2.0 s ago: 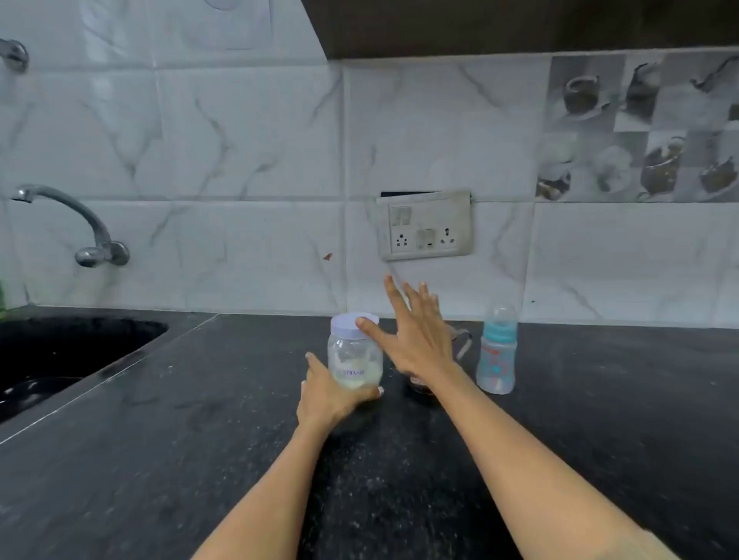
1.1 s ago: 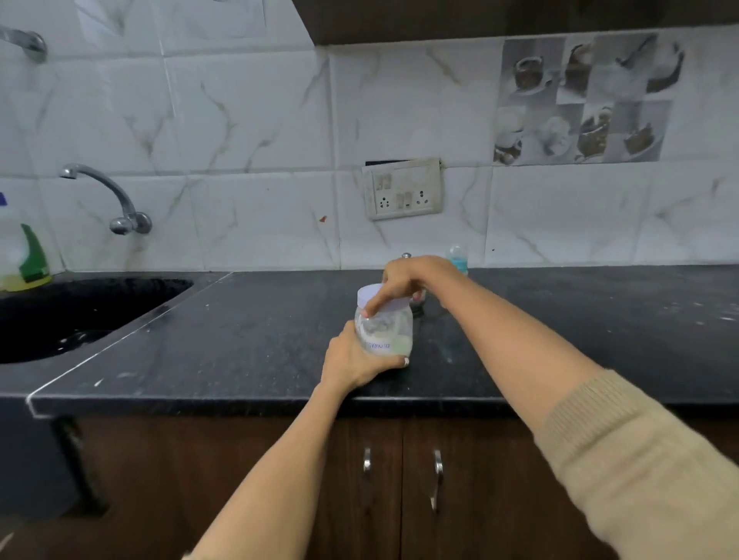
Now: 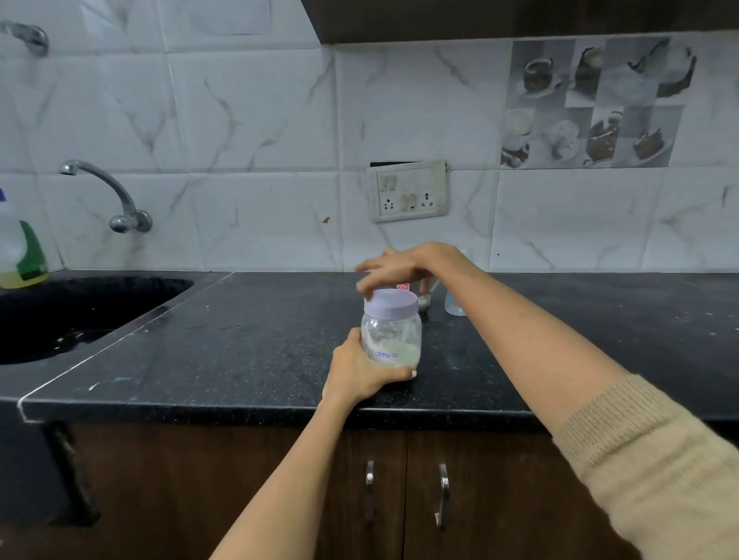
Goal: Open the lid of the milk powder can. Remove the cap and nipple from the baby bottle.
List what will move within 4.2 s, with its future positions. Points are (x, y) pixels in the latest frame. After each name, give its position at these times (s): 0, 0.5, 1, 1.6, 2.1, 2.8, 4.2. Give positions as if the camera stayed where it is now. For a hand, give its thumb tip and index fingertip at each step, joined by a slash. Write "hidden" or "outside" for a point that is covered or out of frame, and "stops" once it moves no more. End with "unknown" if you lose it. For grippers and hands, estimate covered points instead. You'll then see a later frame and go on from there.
clear milk powder jar: (391, 339) (391, 339) (391, 339) (391, 338) (383, 332) (316, 327) (314, 330)
lavender jar lid: (390, 303) (390, 304) (391, 304) (391, 301) (400, 291) (371, 353) (370, 354)
left hand: (415, 369)/(378, 335) (416, 370)/(376, 336) (416, 369)/(374, 335) (415, 368)/(375, 333) (409, 367)/(369, 332) (341, 362)/(319, 337) (468, 295)/(448, 289)
right hand: (363, 299)/(359, 277) (358, 311)/(360, 267) (359, 312)/(382, 285) (373, 313)/(392, 302) (398, 303)/(383, 275) (366, 375)/(387, 347) (453, 301)/(474, 282)

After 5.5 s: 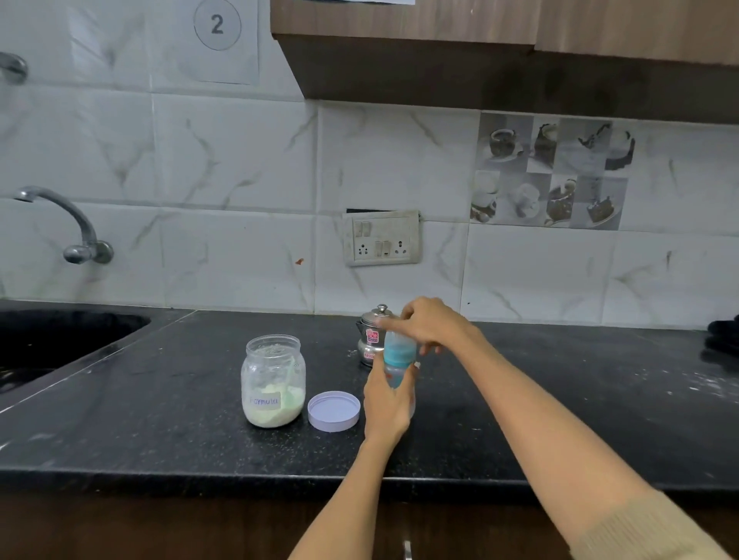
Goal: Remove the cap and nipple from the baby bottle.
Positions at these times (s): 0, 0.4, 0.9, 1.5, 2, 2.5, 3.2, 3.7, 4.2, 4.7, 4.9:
clear bottle cap: (400, 342) (397, 337) (398, 339) (402, 342) (395, 338) (393, 332) (442, 379) stops
nipple with blue ring: (400, 357) (398, 355) (398, 355) (397, 357) (402, 354) (395, 356) (398, 350) (398, 350) (397, 352) (436, 334) (461, 384)
right hand: (379, 321)/(403, 331) (397, 349)/(383, 337) (393, 350)/(378, 343) (377, 362)/(393, 341) (387, 365)/(391, 344) (401, 352)/(378, 343) (437, 389)/(430, 366) (388, 288)/(403, 315) (400, 351)/(388, 338) (452, 333)/(426, 321) (476, 381)/(448, 371)

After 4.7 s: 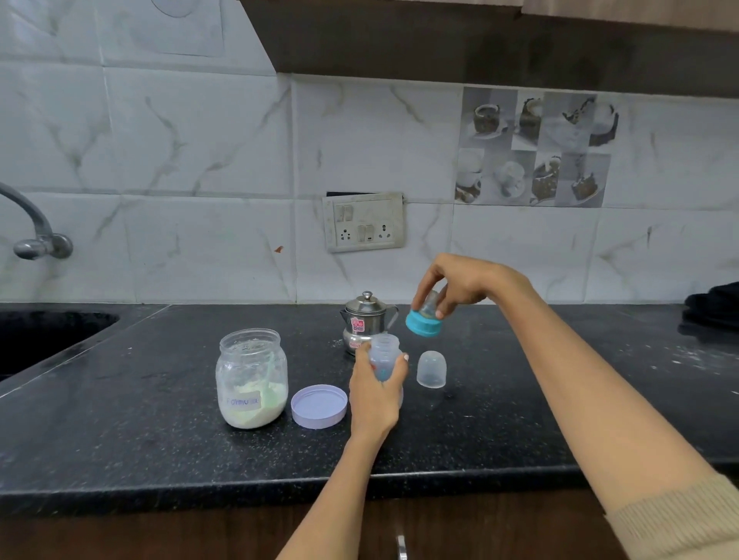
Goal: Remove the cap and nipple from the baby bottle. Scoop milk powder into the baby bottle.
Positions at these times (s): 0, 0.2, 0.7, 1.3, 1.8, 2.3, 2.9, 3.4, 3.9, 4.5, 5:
baby bottle: (385, 366) (383, 366) (383, 364) (380, 364) (364, 359) stops
nipple with blue ring: (424, 320) (450, 371) (448, 400) stops
pale green measuring scoop: hidden hidden hidden hidden hidden hidden hidden hidden (239, 358) (257, 334) (356, 310)
left hand: (405, 352)/(381, 335) (404, 354)/(383, 339) (403, 354)/(380, 336) (401, 346)/(350, 327) (278, 356)/(188, 326) (282, 404)/(241, 368) (283, 404)/(239, 365) (281, 403)/(237, 370) (280, 401)/(235, 369) (286, 405)/(247, 374) (378, 401)/(281, 342)
right hand: (440, 318)/(413, 307) (466, 366)/(437, 357) (456, 393)/(432, 383) (456, 360)/(426, 337) (328, 328)/(305, 309) (256, 343)/(251, 339) (257, 356)/(259, 342) (254, 339)/(254, 347) (269, 336)/(255, 340) (291, 327)/(279, 329) (392, 311)/(375, 311)

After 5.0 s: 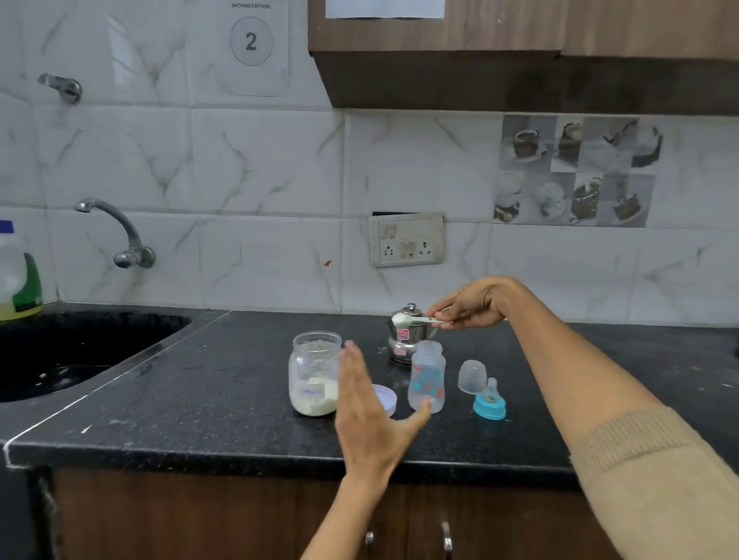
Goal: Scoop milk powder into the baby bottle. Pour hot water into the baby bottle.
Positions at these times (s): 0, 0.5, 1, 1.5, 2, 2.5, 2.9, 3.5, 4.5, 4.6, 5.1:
pale green measuring scoop: (408, 319) (437, 337) (431, 345) (429, 344) (434, 339) (440, 332) (382, 317) (328, 357) hidden hidden (322, 390)
left hand: (429, 396)/(347, 342) (444, 383)/(409, 360) (443, 383)/(412, 363) (442, 384)/(415, 363) (443, 384)/(413, 362) (449, 381)/(399, 354) (374, 356)/(286, 335) (342, 396)/(293, 365) (458, 390)/(382, 336) (465, 381)/(388, 335) (453, 372)/(425, 354)
right hand: (438, 322)/(423, 321) (469, 343)/(452, 340) (462, 337)/(447, 336) (468, 375)/(460, 365) (456, 344)/(448, 342) (465, 342)/(457, 338) (406, 326)/(395, 323) (325, 333)/(329, 332) (446, 315)/(454, 318) (449, 306)/(458, 317) (431, 308)/(436, 314)

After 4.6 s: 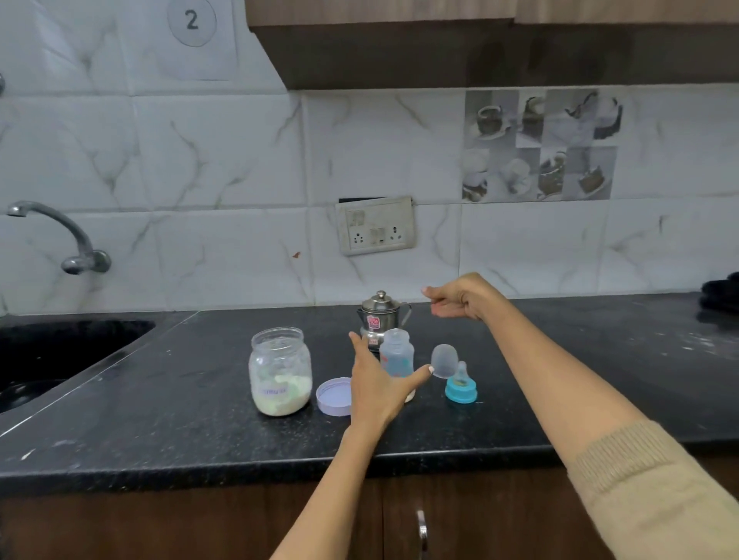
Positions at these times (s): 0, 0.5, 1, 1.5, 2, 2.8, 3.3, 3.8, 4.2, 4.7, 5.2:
small steel kettle: (380, 320) (380, 320) (380, 322) (400, 297) (441, 319) (444, 320) (442, 315) (439, 312) (436, 310) (429, 307) (424, 305)
left hand: (434, 367)/(355, 326) (424, 359)/(396, 342) (423, 362)/(395, 339) (417, 370)/(393, 348) (415, 374)/(389, 357) stops
right hand: (417, 291)/(428, 301) (404, 294)/(410, 299) (400, 309)/(396, 309) (425, 280)/(421, 281) (462, 285)/(454, 286) (440, 278)/(438, 279) (435, 273)/(429, 275) (434, 269)/(424, 271) (437, 265)/(420, 270) (421, 264)/(407, 270) (410, 264)/(399, 269)

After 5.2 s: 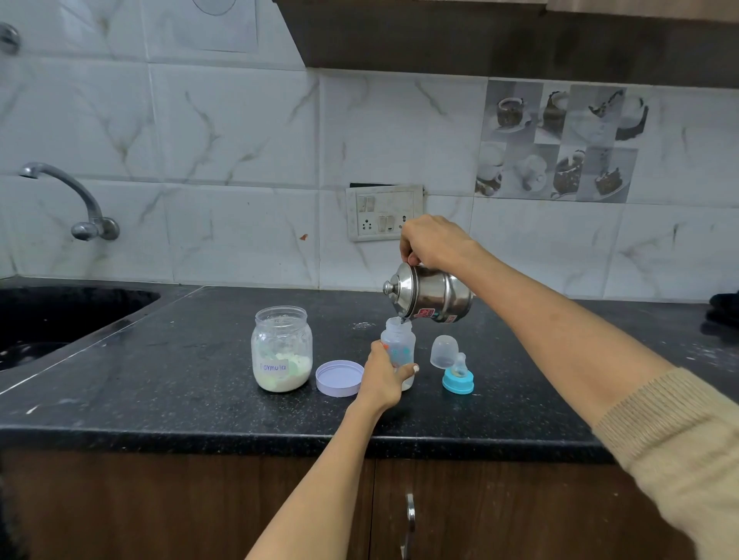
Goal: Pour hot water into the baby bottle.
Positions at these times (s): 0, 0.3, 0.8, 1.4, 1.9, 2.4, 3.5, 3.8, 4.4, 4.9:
small steel kettle: (430, 293) (429, 292) (426, 294) (424, 293) (421, 294) (417, 294) (413, 297) stops
right hand: (418, 252)/(407, 256) (419, 251)/(406, 256) (416, 252)/(401, 257) (414, 249)/(399, 252) (409, 250)/(395, 252) (405, 247)/(392, 251) (406, 247)/(390, 254) stops

